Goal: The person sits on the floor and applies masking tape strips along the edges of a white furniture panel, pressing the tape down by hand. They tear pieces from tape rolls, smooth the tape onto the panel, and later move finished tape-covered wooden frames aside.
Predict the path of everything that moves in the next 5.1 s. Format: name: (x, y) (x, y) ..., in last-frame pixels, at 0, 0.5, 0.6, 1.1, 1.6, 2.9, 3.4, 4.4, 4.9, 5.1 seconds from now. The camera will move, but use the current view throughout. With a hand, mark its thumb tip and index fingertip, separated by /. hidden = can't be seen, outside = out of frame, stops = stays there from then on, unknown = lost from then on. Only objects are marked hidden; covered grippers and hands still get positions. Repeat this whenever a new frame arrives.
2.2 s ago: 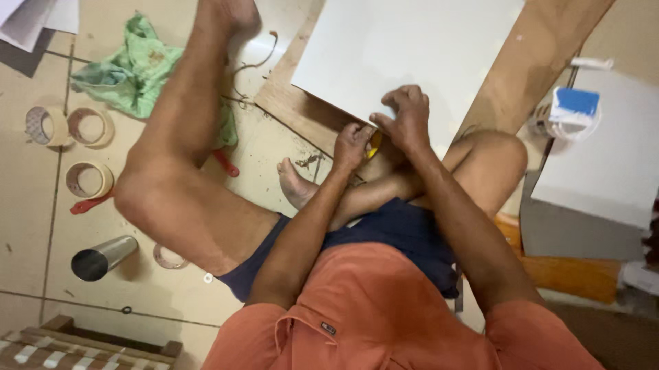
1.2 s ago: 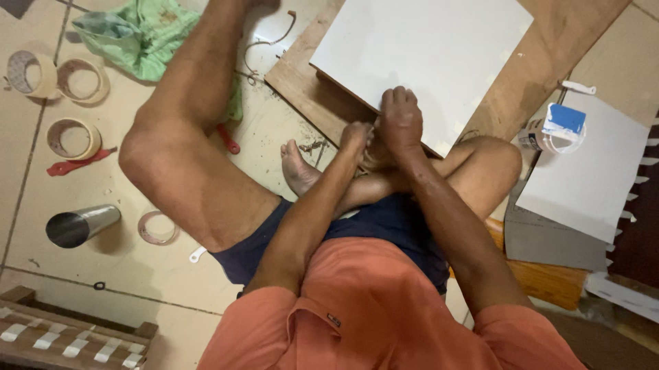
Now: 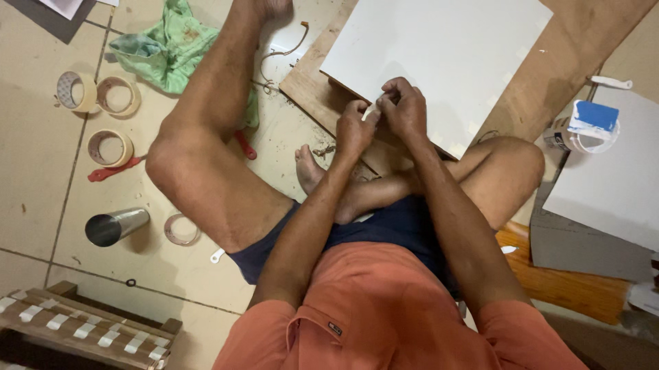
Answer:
yellow-core masking tape roll: (368, 116) (369, 124) (369, 127) (370, 128) (364, 135) (350, 102) (354, 118) (354, 119) (340, 105) (347, 101)
left hand: (378, 109)/(366, 103) (374, 116)/(370, 116) (372, 117)/(369, 121) (372, 110)/(369, 117) (368, 109)/(369, 116) (358, 94)/(348, 92) (357, 99)/(355, 103) (358, 90)/(362, 96) (340, 98)/(340, 88) (346, 98)/(346, 76)
right hand: (381, 99)/(386, 88) (377, 104)/(395, 81) (375, 105)/(395, 81) (376, 107)/(391, 80) (378, 111)/(382, 85) (357, 82)/(363, 82) (360, 88)/(379, 75) (357, 94)/(364, 62) (357, 85)/(359, 55) (351, 87)/(354, 63)

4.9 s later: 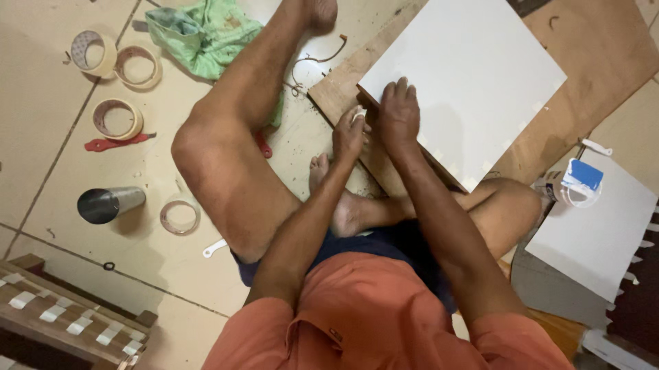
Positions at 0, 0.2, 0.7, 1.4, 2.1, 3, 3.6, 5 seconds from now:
white-topped wooden cabinet: (461, 82) (461, 82) (461, 82) (461, 82) (461, 82) (461, 82) (461, 82) (448, 86)
yellow-core masking tape roll: (359, 121) (370, 120) (361, 107) (359, 119) (358, 123) (363, 127) (373, 146) (344, 143)
left hand: (361, 115)/(362, 105) (370, 117)/(373, 96) (371, 99)/(357, 90) (367, 98)/(367, 100) (367, 91)/(366, 99) (372, 84)/(377, 93) (377, 120)/(378, 118) (355, 70)/(352, 60)
right hand: (382, 106)/(391, 80) (377, 108)/(385, 86) (373, 90)/(378, 85) (369, 86)/(383, 67) (368, 98)/(376, 77) (361, 84)/(373, 79) (368, 92)/(373, 71) (398, 146)/(410, 121)

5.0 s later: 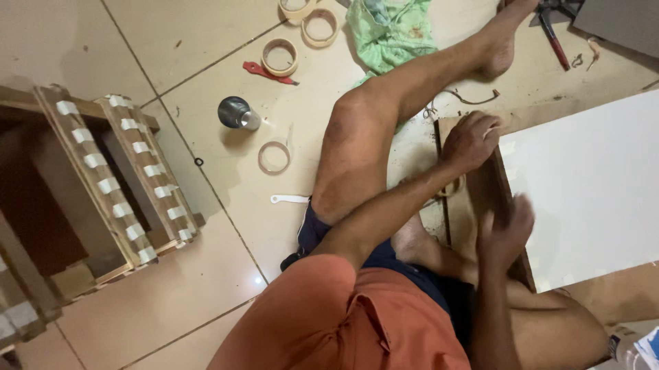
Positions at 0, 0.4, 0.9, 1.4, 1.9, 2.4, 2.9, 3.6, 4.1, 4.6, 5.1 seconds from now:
white-topped wooden cabinet: (592, 190) (602, 190) (610, 192) (564, 179) (592, 197) stops
yellow-core masking tape roll: (449, 184) (449, 184) (449, 184) (453, 176) (263, 152) outside outside outside outside hidden hidden
thin, nearly empty tape roll: (274, 157) (274, 157) (274, 157) (274, 157) (272, 148) (269, 357) (269, 357) (269, 357) (269, 357) hidden hidden
cream masking tape roll: (320, 28) (320, 28) (320, 28) (320, 28) (320, 28) (320, 28) (320, 28) (324, 39) (325, 77) (326, 79) (395, 146)
left hand: (498, 129)/(500, 120) (523, 133)/(515, 118) (500, 211)/(493, 186) (465, 183)/(460, 177) (289, 166)/(282, 156) (246, 272)/(241, 259) (311, 117)/(307, 113) (326, 54)/(330, 51) (328, 108)/(325, 101) (322, 114)/(321, 104) (361, 172)/(377, 162)
right hand: (488, 215)/(515, 199) (521, 250)/(511, 236) (602, 265)/(586, 262) (605, 267)/(588, 258) (606, 278)/(592, 258) (611, 268)/(594, 254) (590, 279)/(585, 270) (522, 279)/(541, 272) (520, 275)/(531, 270) (461, 241)/(463, 234) (427, 181)/(443, 168)

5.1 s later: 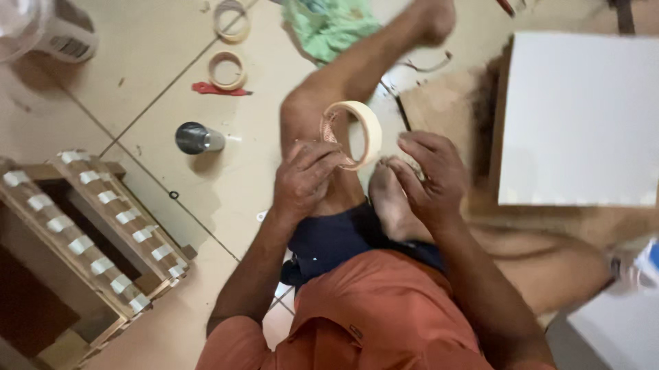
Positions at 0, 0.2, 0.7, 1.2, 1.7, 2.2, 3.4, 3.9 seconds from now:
cream masking tape roll: (351, 135) (395, 161) (442, 185) (434, 214) (447, 193) (464, 198) (486, 199) (478, 196)
left hand: (329, 167)/(341, 154) (364, 186)/(377, 177) (395, 201)/(411, 195) (416, 211)/(420, 200) (444, 191)/(443, 186) (455, 200)/(449, 190) (488, 200)/(476, 193) (481, 198)/(465, 196)
right hand: (394, 160)/(405, 144) (413, 179)/(422, 168) (443, 203)/(452, 199) (436, 216)/(440, 214) (520, 203)/(521, 210) (455, 211)/(479, 202) (501, 210)/(508, 203) (490, 197)/(509, 199)

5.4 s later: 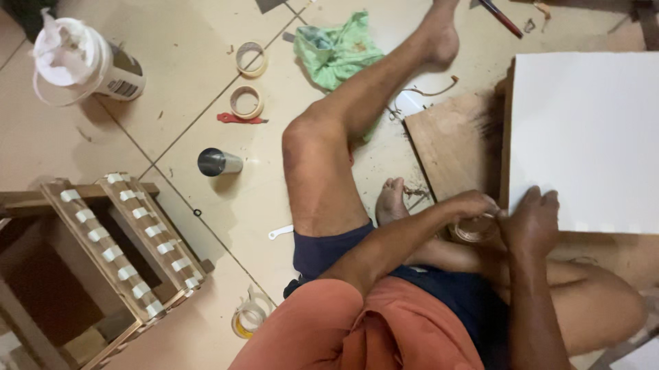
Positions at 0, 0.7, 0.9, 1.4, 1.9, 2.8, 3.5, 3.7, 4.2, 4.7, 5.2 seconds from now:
white-topped wooden cabinet: (591, 142) (591, 142) (591, 142) (573, 144) (549, 162) stops
cream masking tape roll: (474, 225) (451, 209) (450, 202) (445, 193) (445, 196) (470, 232) (465, 230) (468, 227) (467, 232) (458, 217) (468, 210)
left hand: (516, 212)/(508, 220) (470, 184)/(470, 191) (468, 181)/(469, 186) (462, 177)/(463, 179) (457, 192)/(460, 188) (482, 231)/(478, 219) (480, 228)/(474, 230) (484, 225)/(478, 227) (487, 217)/(485, 224) (465, 205)/(471, 205) (475, 212)/(476, 187)
right hand: (498, 211)/(530, 197) (500, 213)/(537, 185) (508, 211)/(572, 199) (579, 212)/(597, 216) (559, 218)/(587, 208) (496, 231)/(508, 223) (493, 222)/(521, 207) (496, 220)/(523, 203) (492, 223)/(513, 201) (496, 218)/(510, 196) (483, 205)/(487, 206)

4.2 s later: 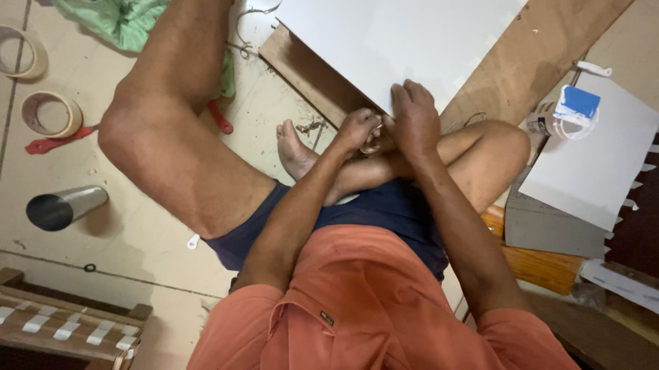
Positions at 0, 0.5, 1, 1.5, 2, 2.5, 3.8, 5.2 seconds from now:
cream masking tape roll: (373, 137) (358, 126) (362, 115) (361, 110) (356, 113) (356, 118) (343, 93) (338, 99)
left hand: (383, 113)/(384, 121) (359, 111)/(364, 108) (369, 114)/(359, 87) (368, 102)/(363, 104) (368, 101)/(365, 109) (364, 95)/(365, 104) (349, 91)/(333, 68) (343, 73)/(349, 81)
right hand: (388, 118)/(396, 87) (389, 110)/(392, 82) (373, 103)/(377, 102) (372, 92)/(390, 85) (373, 92)/(390, 81) (369, 99)/(379, 75) (356, 77)/(360, 76) (349, 79)/(353, 50)

